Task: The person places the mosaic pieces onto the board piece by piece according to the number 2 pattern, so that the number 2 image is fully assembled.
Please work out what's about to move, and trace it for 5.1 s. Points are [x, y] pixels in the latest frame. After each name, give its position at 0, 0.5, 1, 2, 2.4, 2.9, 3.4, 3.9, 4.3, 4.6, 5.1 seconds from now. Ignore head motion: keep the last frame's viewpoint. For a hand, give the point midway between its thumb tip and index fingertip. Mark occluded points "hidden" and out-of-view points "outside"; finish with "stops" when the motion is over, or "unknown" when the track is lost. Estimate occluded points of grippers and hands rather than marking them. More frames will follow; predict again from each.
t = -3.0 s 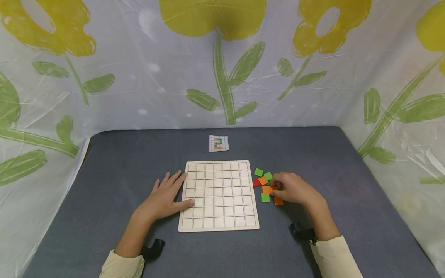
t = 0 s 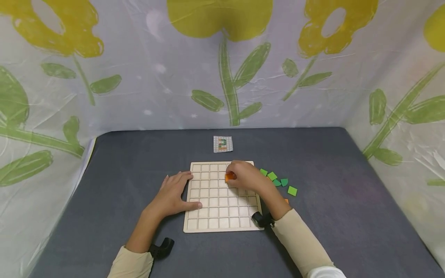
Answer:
orange square tile: [229, 178] [218, 175] [213, 176] stops
light green square tile: [264, 171] [264, 171] [264, 171] [264, 171] [264, 171] [264, 171] [262, 172] [262, 172] [256, 173] [248, 172] [234, 173]
right hand: [224, 181] [214, 178] [209, 177] [263, 184] [264, 183] [262, 182] [258, 174] [257, 175] [250, 175] [243, 174] [234, 175]

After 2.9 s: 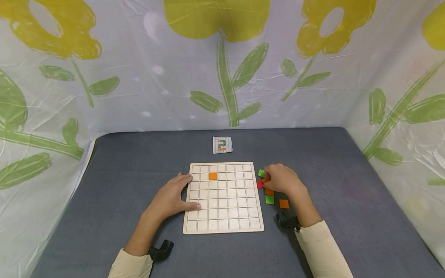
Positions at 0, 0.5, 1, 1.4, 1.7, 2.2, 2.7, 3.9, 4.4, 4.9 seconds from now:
light green square tile: [261, 173] [261, 173] [262, 173] [255, 174] [247, 173] [233, 174] [225, 175] stops
right hand: [261, 183] [258, 175] [257, 175] [250, 175] [242, 175] [233, 176] [225, 176] [224, 181] [256, 173] [279, 181]

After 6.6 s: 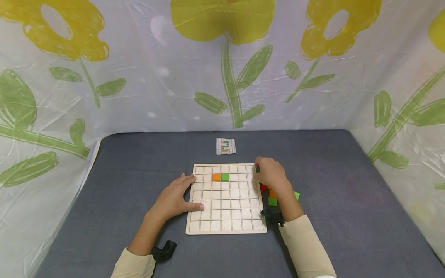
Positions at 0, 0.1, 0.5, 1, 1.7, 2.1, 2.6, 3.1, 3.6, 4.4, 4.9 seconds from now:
dark green quarter-circle tile: [257, 170] [256, 170] [249, 172] [241, 175] [234, 176] stops
light green square tile: [273, 176] [273, 176] [273, 176] [273, 176] [273, 176] [273, 176] [272, 176] [272, 176] [271, 174] [256, 179] [245, 183]
right hand: [251, 172] [249, 172] [241, 175] [233, 176] [230, 175] [227, 175] [255, 174] [269, 176] [269, 176] [254, 181] [243, 184]

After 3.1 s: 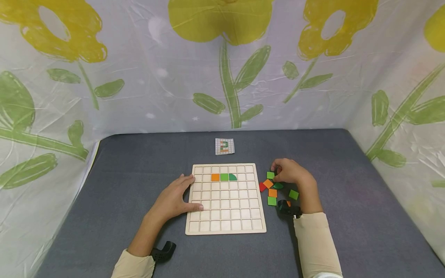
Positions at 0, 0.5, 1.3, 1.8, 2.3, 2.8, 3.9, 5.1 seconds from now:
light green square tile: [270, 175] [270, 174] [255, 179] [244, 183] [236, 184] stops
dark green quarter-circle tile: [278, 186] [278, 186] hidden hidden hidden hidden hidden [272, 177]
right hand: [268, 176] [268, 176] [253, 181] [242, 184] [235, 185] [231, 185] [236, 182] [269, 178]

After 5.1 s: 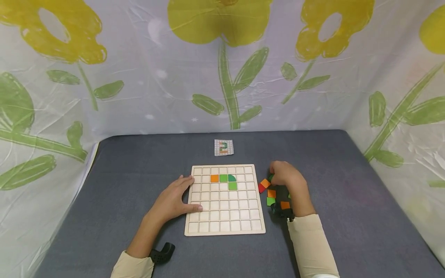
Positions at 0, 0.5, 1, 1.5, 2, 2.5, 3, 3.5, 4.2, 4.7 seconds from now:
dark green quarter-circle tile: [270, 178] [272, 178] [271, 177] [264, 180] [251, 185] [244, 189] [238, 193] [232, 194] stops
right hand: [268, 178] [269, 178] [268, 179] [263, 183] [250, 189] [239, 191] [237, 192] [235, 190] [249, 196] [274, 199]

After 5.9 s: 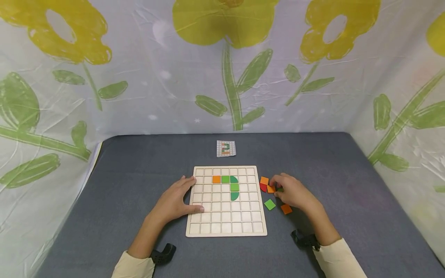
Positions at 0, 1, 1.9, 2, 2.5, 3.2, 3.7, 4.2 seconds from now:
light green square tile: hidden [281, 194] [276, 195] [275, 197] [264, 197] [243, 195] [232, 195] [226, 196]
right hand: [268, 191] [276, 196] [273, 198] [272, 199] [262, 199] [241, 196] [234, 195] [226, 196]

